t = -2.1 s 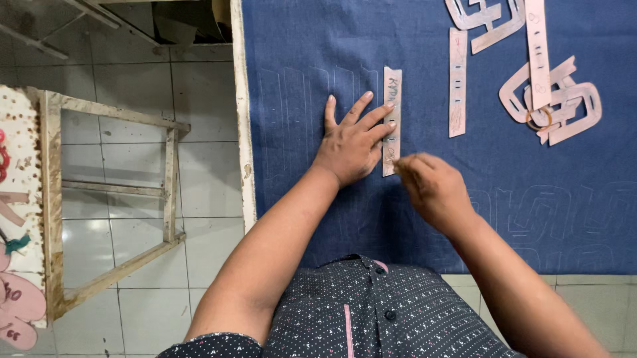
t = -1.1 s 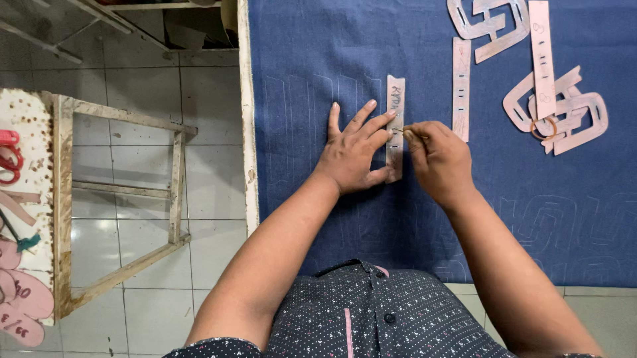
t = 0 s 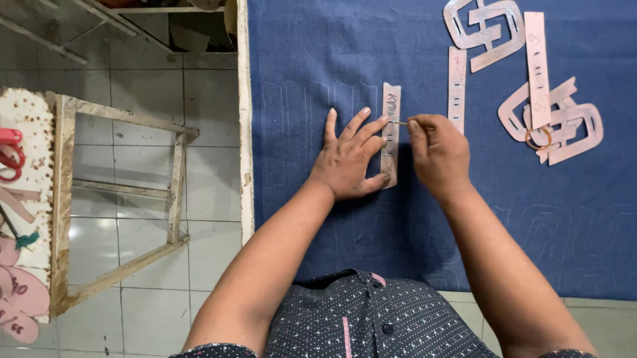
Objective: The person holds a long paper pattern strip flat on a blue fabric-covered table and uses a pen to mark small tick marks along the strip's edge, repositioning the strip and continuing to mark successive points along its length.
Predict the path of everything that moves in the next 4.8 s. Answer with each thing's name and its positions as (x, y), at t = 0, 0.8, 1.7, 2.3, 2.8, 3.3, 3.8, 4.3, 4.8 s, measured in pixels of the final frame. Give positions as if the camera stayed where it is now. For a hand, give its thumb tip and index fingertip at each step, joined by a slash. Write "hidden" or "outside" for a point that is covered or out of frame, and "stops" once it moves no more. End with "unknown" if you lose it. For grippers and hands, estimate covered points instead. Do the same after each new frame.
pink paper pattern strip with dark lettering: (390, 135) (390, 135) (419, 138) (415, 137) stops
thin marking pen: (405, 123) hidden hidden (433, 172) (433, 172) (432, 170) (414, 139) (419, 74) (436, 92)
pink slotted paper strip with faint red writing: (457, 97) (541, 29) (539, 43) stops
left hand: (384, 180)/(382, 141) (394, 175)/(394, 128) (415, 170)/(417, 128) (408, 165)/(415, 127) (409, 179)/(416, 132) (413, 179)/(423, 139) (420, 171)/(410, 136) (422, 164)/(418, 145) (415, 168)/(419, 145)
right hand: (411, 121)/(415, 120) (524, 77)/(530, 51) (432, 182)/(434, 146) (426, 187)/(428, 146) (425, 185)/(427, 144) (428, 185)/(429, 145) (419, 129)/(420, 125) (423, 72)/(423, 70) (442, 95)/(442, 93)

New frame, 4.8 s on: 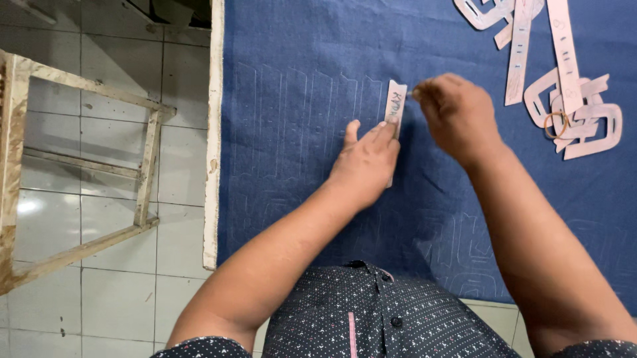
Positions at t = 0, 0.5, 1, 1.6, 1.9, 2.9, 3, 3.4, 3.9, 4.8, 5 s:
pink paper pattern strip with dark lettering: (392, 125) (392, 125) (392, 125) (392, 125) (392, 125) (392, 125) (392, 125) (392, 125) (398, 129) (410, 135) (421, 137)
thin marking pen: (413, 92) (403, 191) (385, 197) (405, 154) (401, 158) (409, 129) (401, 135) hidden hidden hidden hidden
left hand: (386, 170)/(392, 146) (387, 152)/(397, 132) (382, 157)/(393, 142) (383, 160)/(392, 138) (383, 158)/(389, 135) (376, 158)/(387, 136) (379, 150)/(391, 132) (367, 181)/(365, 144) (307, 208)/(292, 171) (401, 169)/(409, 126) (412, 170)/(423, 128)
right hand: (418, 96)/(419, 94) (406, 203)/(408, 196) (389, 210)/(387, 202) (409, 157)/(413, 155) (406, 163)/(408, 159) (415, 132)/(417, 127) (408, 139)/(409, 131) (427, 117)/(424, 115) (317, 157)/(318, 133) (453, 184)/(460, 155) (438, 191)/(446, 157)

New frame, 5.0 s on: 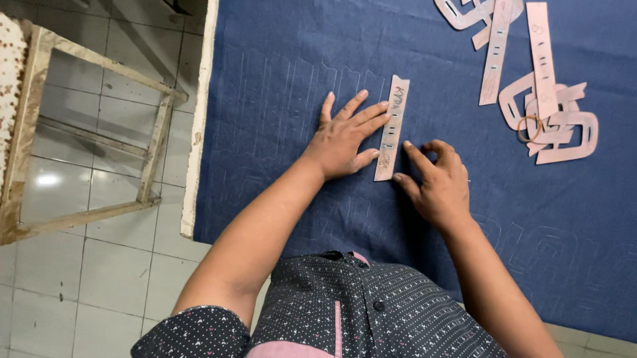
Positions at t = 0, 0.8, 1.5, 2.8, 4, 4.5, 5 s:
thin marking pen: hidden hidden hidden (395, 68) (389, 182) (383, 160) (392, 147)
left hand: (376, 156)/(388, 116) (373, 157)/(384, 120) (372, 166)/(386, 131) (390, 151)/(388, 135) (380, 138)/(389, 128) (382, 123)/(387, 130) (376, 144)/(387, 126)
right hand: (399, 178)/(407, 146) (385, 184)/(395, 146) (391, 181)/(396, 148) (400, 66)/(406, 69) (393, 188)/(397, 186) (384, 161)/(385, 160) (396, 149)/(397, 144)

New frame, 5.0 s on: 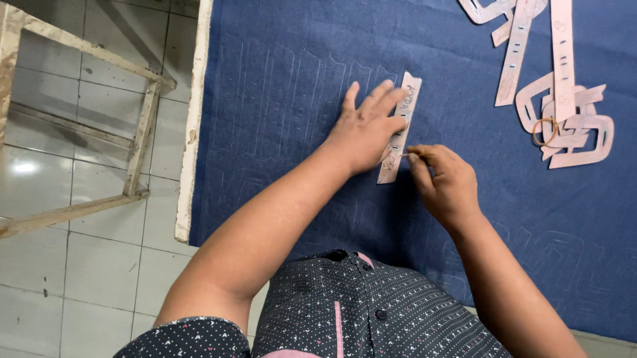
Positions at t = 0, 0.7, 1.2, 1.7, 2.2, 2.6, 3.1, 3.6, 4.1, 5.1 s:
pink paper pattern strip with dark lettering: (400, 128) (400, 128) (400, 128) (400, 128) (435, 142) (436, 140) (436, 139) (437, 137) (437, 136) (437, 130)
thin marking pen: (408, 153) (409, 138) (423, 126) (450, 153) (437, 179) (437, 178) (438, 177) (438, 176) (438, 175) (453, 116)
left hand: (389, 147)/(400, 129) (389, 148)/(394, 127) (389, 148)/(394, 126) (389, 164)/(402, 128) (413, 169)/(428, 128) (409, 173)/(426, 127) (409, 174)/(426, 125) (411, 172)/(428, 130) (412, 185)/(428, 128) (429, 163)/(428, 140)
right hand: (412, 156)/(413, 150) (414, 144)/(413, 136) (420, 128)/(419, 120) (456, 149)/(445, 136) (422, 194)/(436, 156) (422, 194)/(436, 156) (423, 191)/(436, 154) (423, 191)/(436, 154) (423, 190)/(437, 153) (443, 81)/(443, 79)

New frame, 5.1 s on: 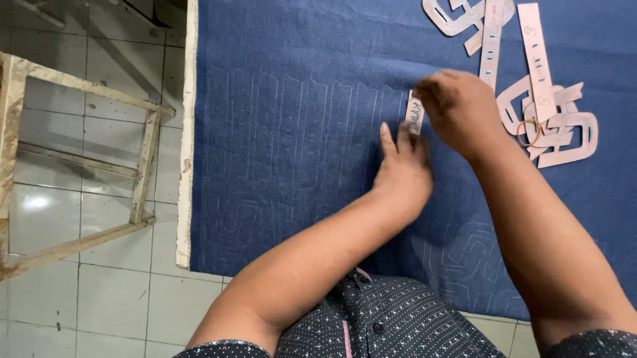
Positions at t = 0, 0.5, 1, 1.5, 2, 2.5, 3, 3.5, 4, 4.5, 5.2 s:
pink paper pattern strip with dark lettering: (411, 133) (411, 133) (411, 133) (411, 133) (411, 133) (411, 133) (411, 133) (411, 133) (447, 161) (448, 158) (444, 153)
thin marking pen: (432, 127) (436, 95) (422, 202) (406, 206) (419, 156) (419, 163) (431, 150) (426, 135) hidden hidden hidden
left hand: (416, 173)/(414, 151) (411, 169)/(411, 151) (403, 167)/(413, 150) (401, 169)/(416, 150) (401, 165)/(410, 147) (399, 169)/(406, 151) (401, 172)/(401, 155) (400, 175)/(406, 144) (425, 188)/(438, 143) (429, 186)/(437, 141) (424, 181)/(440, 149)
right hand: (417, 96)/(418, 93) (440, 92)/(443, 89) (425, 213)/(427, 208) (408, 215)/(410, 209) (422, 159)/(425, 157) (426, 166)/(428, 162) (432, 150)/(434, 146) (435, 137)/(435, 133) (442, 209)/(453, 173) (441, 208)/(450, 171) (437, 205)/(448, 169)

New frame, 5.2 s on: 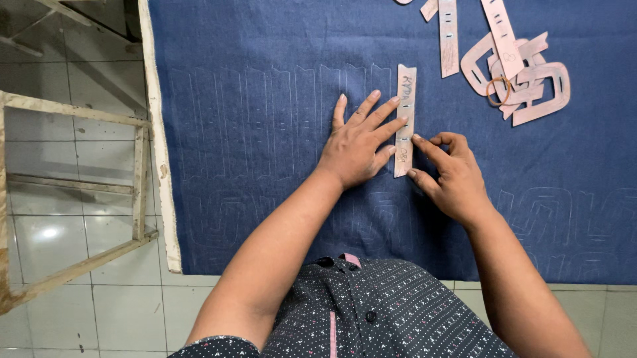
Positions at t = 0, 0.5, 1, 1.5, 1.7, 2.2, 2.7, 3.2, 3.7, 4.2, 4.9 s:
thin marking pen: hidden (431, 135) (399, 122) (407, 53) (425, 61) (425, 174) (406, 182) (419, 133) (427, 140) (417, 129) (416, 111)
left hand: (394, 154)/(405, 119) (397, 160)/(404, 127) (411, 156)/(403, 135) (410, 144)/(406, 128) (409, 145)/(406, 130) (404, 145)/(406, 134) (397, 135)/(411, 118) (395, 138)/(408, 115) (396, 145)/(402, 119) (397, 147)/(397, 124) (398, 151)/(396, 123)
right hand: (410, 176)/(415, 138) (430, 142)/(428, 127) (402, 111)/(405, 108) (411, 51)/(416, 48) (428, 53)/(434, 54) (429, 179)/(433, 176) (411, 192)/(413, 188) (422, 132)/(426, 132) (425, 140)/(425, 135) (424, 131)/(421, 124) (424, 112)/(420, 107)

